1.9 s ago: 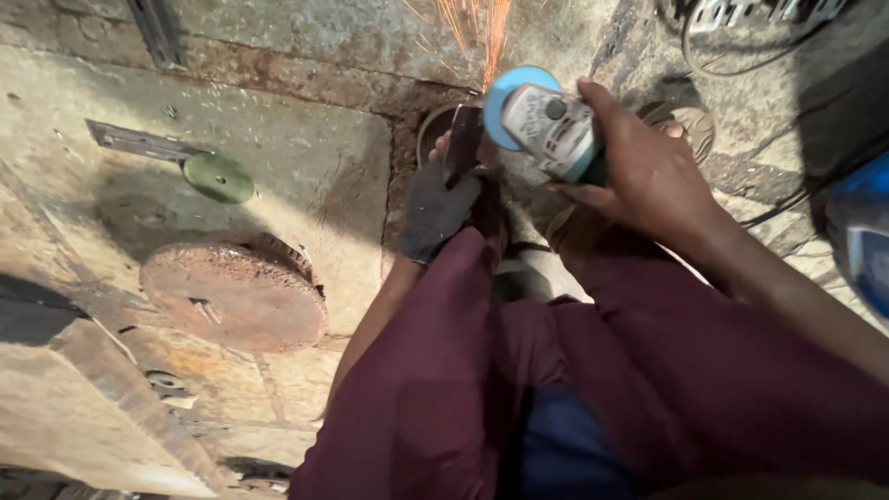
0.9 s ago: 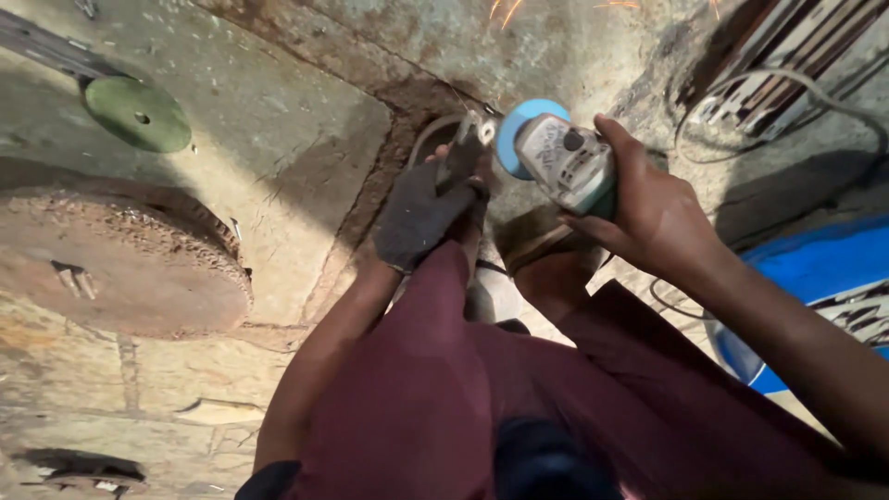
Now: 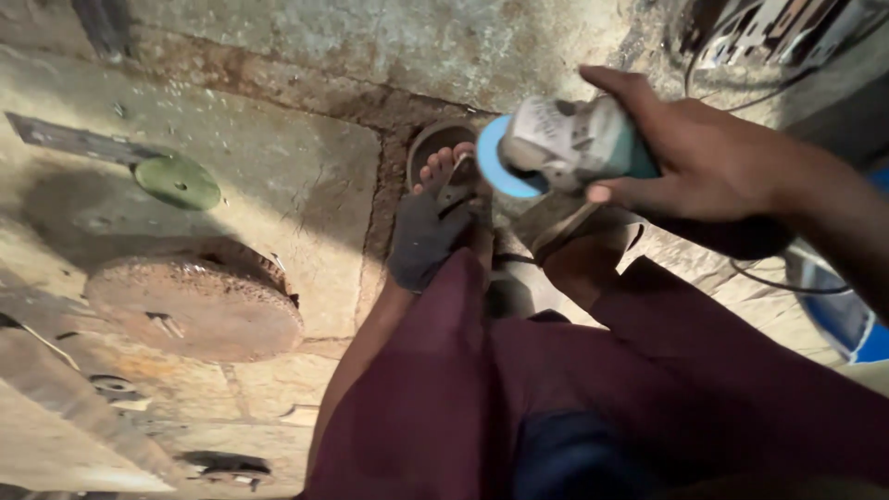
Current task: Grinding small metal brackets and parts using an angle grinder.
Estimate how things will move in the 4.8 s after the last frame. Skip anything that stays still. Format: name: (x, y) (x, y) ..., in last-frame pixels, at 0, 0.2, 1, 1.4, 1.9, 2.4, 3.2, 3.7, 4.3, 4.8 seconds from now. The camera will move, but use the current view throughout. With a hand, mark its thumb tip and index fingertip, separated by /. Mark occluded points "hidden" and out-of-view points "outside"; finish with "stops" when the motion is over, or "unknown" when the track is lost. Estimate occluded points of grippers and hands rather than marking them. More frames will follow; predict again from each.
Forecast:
angle grinder with blue disc: (576, 146) (566, 157) (576, 155) (572, 155) (702, 172) (688, 167) (689, 152) (632, 67) outside (415, 9)
slotted metal bracket: (458, 183) (453, 189) (457, 198) (458, 200) (373, 139) (383, 141) (361, 133) (388, 68) (382, 64) (384, 56)
left hand: (473, 208)/(458, 163) (470, 208)/(453, 160) (471, 222)/(472, 201) (472, 219)/(470, 197) (370, 160)/(381, 135) (384, 159)/(389, 144) (370, 135)/(366, 134) (352, 99)/(398, 98) (359, 81)/(411, 124) (343, 71)/(404, 89)
right hand: (588, 199)/(593, 74) (578, 196)/(578, 86) (591, 189)/(595, 91) (589, 198)/(591, 89) (714, 235)/(708, 106) (705, 227)/(708, 96) (715, 216)/(718, 84) (663, 138)/outside (433, 48)/outside (424, 47)/outside

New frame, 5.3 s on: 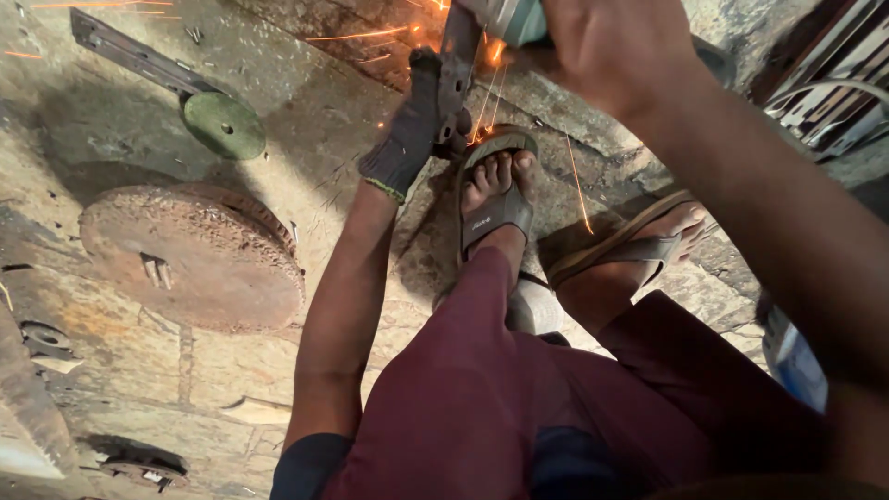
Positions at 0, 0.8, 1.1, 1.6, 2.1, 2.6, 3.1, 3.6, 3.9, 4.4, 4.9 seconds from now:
angle grinder with blue disc: (514, 18) (545, 5) (534, 19) (535, 22) (539, 21) (477, 44) (456, 47) (447, 42) (451, 31) (466, 72) (464, 96)
slotted metal bracket: (458, 58) (459, 59) (462, 53) (458, 58) (463, 57) (445, 94) (432, 101) (425, 92) (436, 91) (432, 103) (432, 101)
left hand: (420, 60)/(462, 111) (413, 58)/(457, 116) (466, 109)/(462, 106) (445, 80)/(457, 107) (435, 57)/(462, 108) (384, 57)/(465, 75) (352, 64)/(437, 60) (350, 59)/(447, 65) (361, 67)/(459, 74) (351, 61)/(420, 49) (353, 55)/(433, 51)
right hand: (524, 64)/outside (533, 32)/(557, 11) (532, 56)/outside (533, 62)/outside (529, 68)/outside (490, 112)/outside (464, 113)/outside (466, 117)/outside (466, 107)/outside (479, 133)/(493, 9) (478, 144)/(482, 39)

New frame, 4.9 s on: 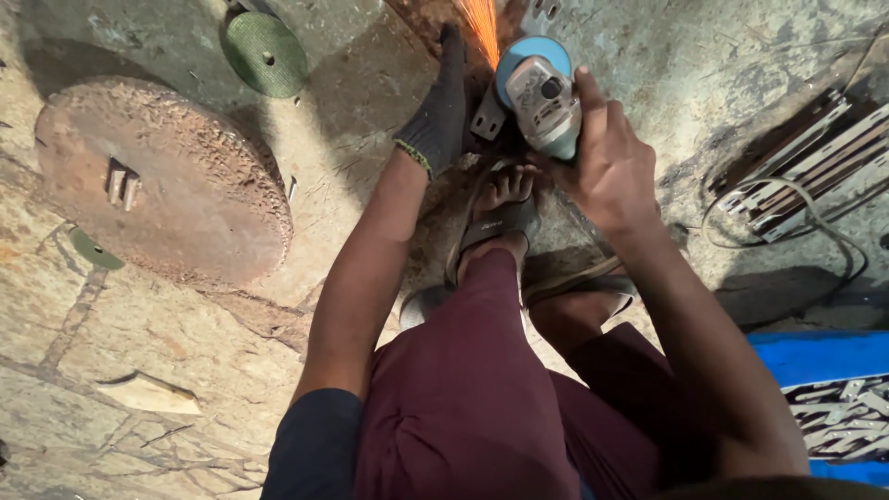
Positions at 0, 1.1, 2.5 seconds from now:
angle grinder with blue disc: (546, 108) (586, 90) (676, 85)
slotted metal bracket: (495, 103) (503, 74) (532, 53)
left hand: (446, 32)/(507, 59) (449, 49)/(507, 73) (494, 75)/(490, 40)
right hand: (533, 155)/(593, 66) (559, 139)/(642, 61) (633, 116)/(722, 64)

